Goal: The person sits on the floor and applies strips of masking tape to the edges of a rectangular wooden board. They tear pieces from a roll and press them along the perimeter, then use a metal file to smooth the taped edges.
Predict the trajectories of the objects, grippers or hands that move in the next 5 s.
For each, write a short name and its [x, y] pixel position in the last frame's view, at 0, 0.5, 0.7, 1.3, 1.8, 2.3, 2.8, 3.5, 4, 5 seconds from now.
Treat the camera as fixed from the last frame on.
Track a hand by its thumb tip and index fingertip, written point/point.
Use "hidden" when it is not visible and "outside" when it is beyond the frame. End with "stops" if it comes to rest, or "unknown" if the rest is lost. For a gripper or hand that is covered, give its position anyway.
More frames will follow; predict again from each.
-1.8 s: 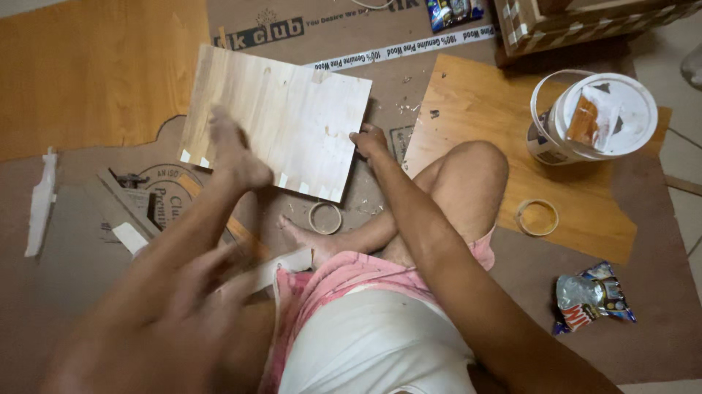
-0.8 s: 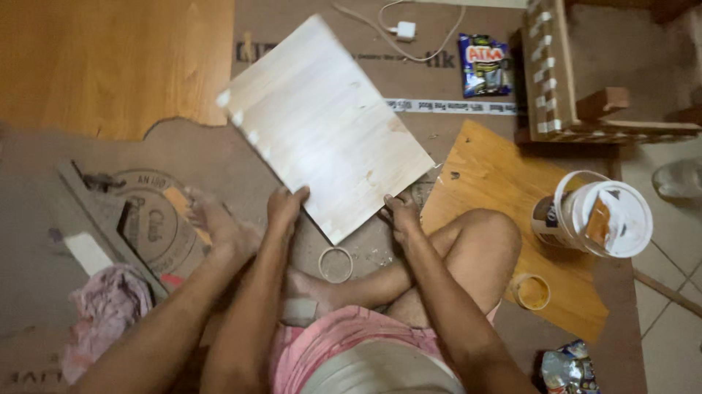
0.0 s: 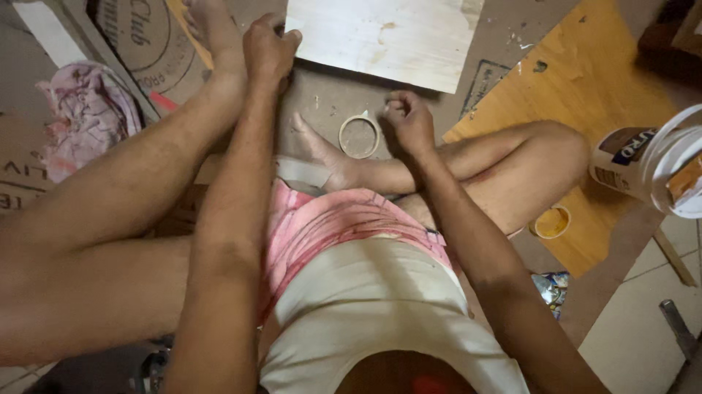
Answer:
light rectangular wooden board: [382, 31] [376, 17] stops
roll of masking tape: [359, 137] [361, 126] [352, 131] [315, 116] [295, 86] [296, 84] [312, 113] [311, 110] [315, 112] [301, 142]
left hand: [298, 31]/[289, 14] [338, 98]/[333, 85] [342, 125]/[348, 120] [330, 119]/[324, 104] [317, 77]/[316, 93] [318, 73]/[319, 90] [311, 86]/[316, 89] [309, 69]/[310, 72] [309, 76]/[312, 75] [326, 70]/[337, 70]
right hand: [386, 107]/[391, 96] [378, 111]/[383, 107] [369, 115]/[374, 110] [338, 99]/[344, 96] [313, 56]/[314, 52] [310, 57]/[313, 48] [311, 58]/[323, 31] [316, 60]/[313, 42] [316, 66]/[318, 50] [286, 58]/[289, 46]

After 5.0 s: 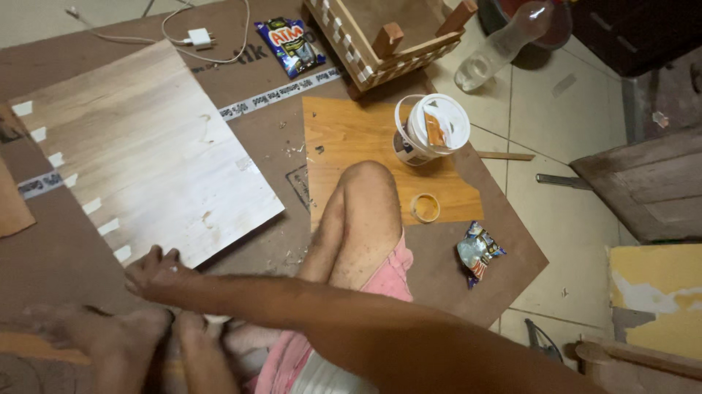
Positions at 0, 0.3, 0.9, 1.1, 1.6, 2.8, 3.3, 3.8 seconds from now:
roll of masking tape: [214, 318] [211, 319] [216, 266] [214, 265] [220, 271] [222, 266] [228, 270] [242, 271]
left hand: [189, 255]/[199, 247] [190, 276]/[201, 269] [216, 267]/[198, 254] [218, 269]/[199, 254] [210, 256]/[219, 255] [206, 258]/[210, 255] [210, 262]/[218, 261] [215, 262]/[224, 263]
right hand: [149, 277]/[144, 267] [154, 282]/[145, 272] [213, 257]/[213, 249] [213, 257]/[216, 252] [192, 249]/[196, 245] [191, 260]/[174, 244] [190, 256]/[177, 248] [184, 246]/[183, 242]

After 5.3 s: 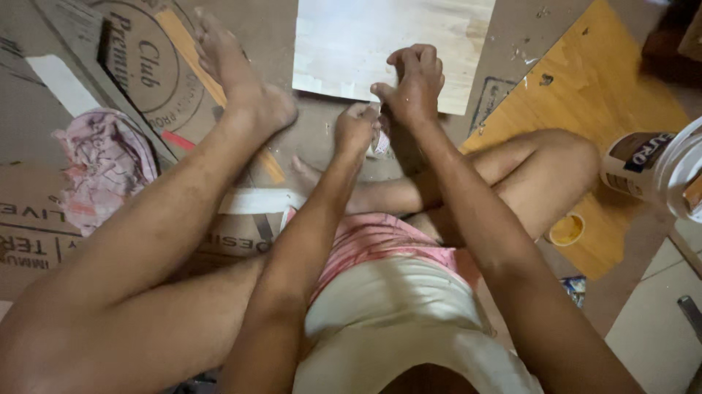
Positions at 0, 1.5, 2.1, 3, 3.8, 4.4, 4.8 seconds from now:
light rectangular wooden board: [391, 38] [391, 38] [391, 38] [391, 38] [391, 38] outside outside
roll of masking tape: [378, 136] [365, 132] [390, 131] [391, 135] [380, 133] [373, 147] [388, 116]
left hand: [374, 105]/[379, 110] [354, 109]/[360, 110] [390, 140]/[383, 108] [390, 105]/[392, 115] [376, 102]/[382, 108] [384, 117]/[380, 109] outside
right hand: [375, 85]/[393, 57] [379, 101]/[378, 70] [399, 124]/[404, 120] [397, 85]/[414, 58] [390, 106]/[391, 94] [415, 67]/[425, 40] [454, 3]/outside

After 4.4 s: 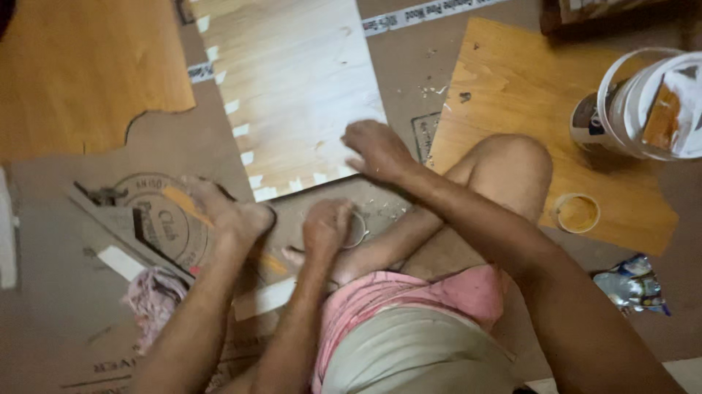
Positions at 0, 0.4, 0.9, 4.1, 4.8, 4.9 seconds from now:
light rectangular wooden board: [294, 82] [298, 60] [296, 52] [301, 58] [307, 61] [304, 63]
roll of masking tape: [350, 229] [345, 205] stops
left hand: [348, 203]/[344, 199] [355, 51]/[344, 23] outside outside outside outside
right hand: [354, 159]/[349, 140] [366, 103]/[366, 87] [368, 110]/[370, 93] [362, 111]/[365, 91] [367, 111]/[372, 93] [367, 114]/[371, 97]

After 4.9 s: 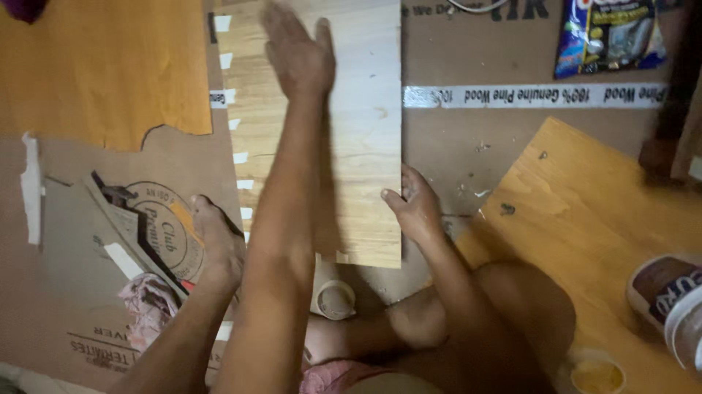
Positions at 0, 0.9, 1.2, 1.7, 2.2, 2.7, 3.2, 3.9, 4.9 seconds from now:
light rectangular wooden board: [314, 129] [314, 131] [309, 130] [304, 149] [308, 202] [315, 227] [278, 253] stops
roll of masking tape: [335, 299] [335, 299] [335, 299] [335, 299] [335, 299] [335, 299] [340, 314] [330, 305] [344, 286]
left hand: [324, 15]/outside [416, 69]/[393, 24] [412, 44]/[385, 4] [377, 98]/[355, 75] [341, 243]/[321, 216] [323, 232]/[316, 213] [361, 328]/[357, 316] [353, 304]/[349, 304] [357, 259]/[364, 269]
right hand: [384, 192]/[396, 165] [382, 184]/[394, 155] [382, 187]/[395, 160] [386, 183]/[398, 153] [380, 165]/[382, 147] [388, 184]/[392, 171] [374, 286]/[374, 283] [358, 307]/[350, 292] [355, 256]/[359, 253]

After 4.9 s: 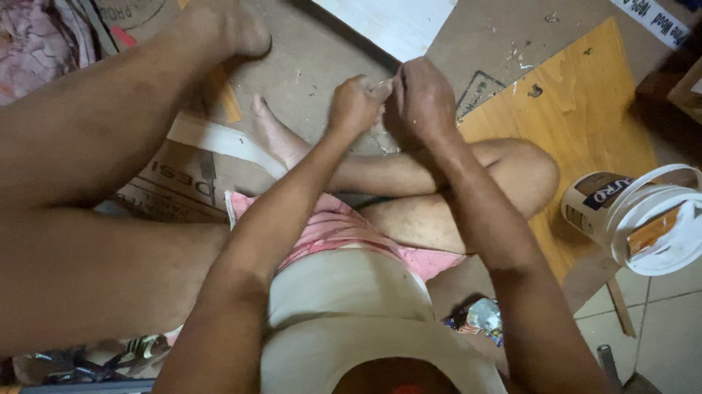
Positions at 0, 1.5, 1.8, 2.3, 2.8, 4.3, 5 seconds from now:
roll of masking tape: [381, 101] [381, 102] [376, 102] [377, 103] [363, 81] [370, 81] [367, 101]
left hand: [388, 84]/[378, 100] [392, 67]/[389, 79] [386, 69]/[388, 76] [372, 70]/[381, 77] [369, 77]/[366, 53] [380, 62]/[379, 65] [377, 66]/[379, 69]
right hand: [400, 77]/[405, 77] [397, 52]/[405, 33] [397, 43]/[399, 35] [385, 43]/[389, 35] [387, 70]/[393, 45] [379, 48]/[410, 28] [380, 58]/[396, 27]

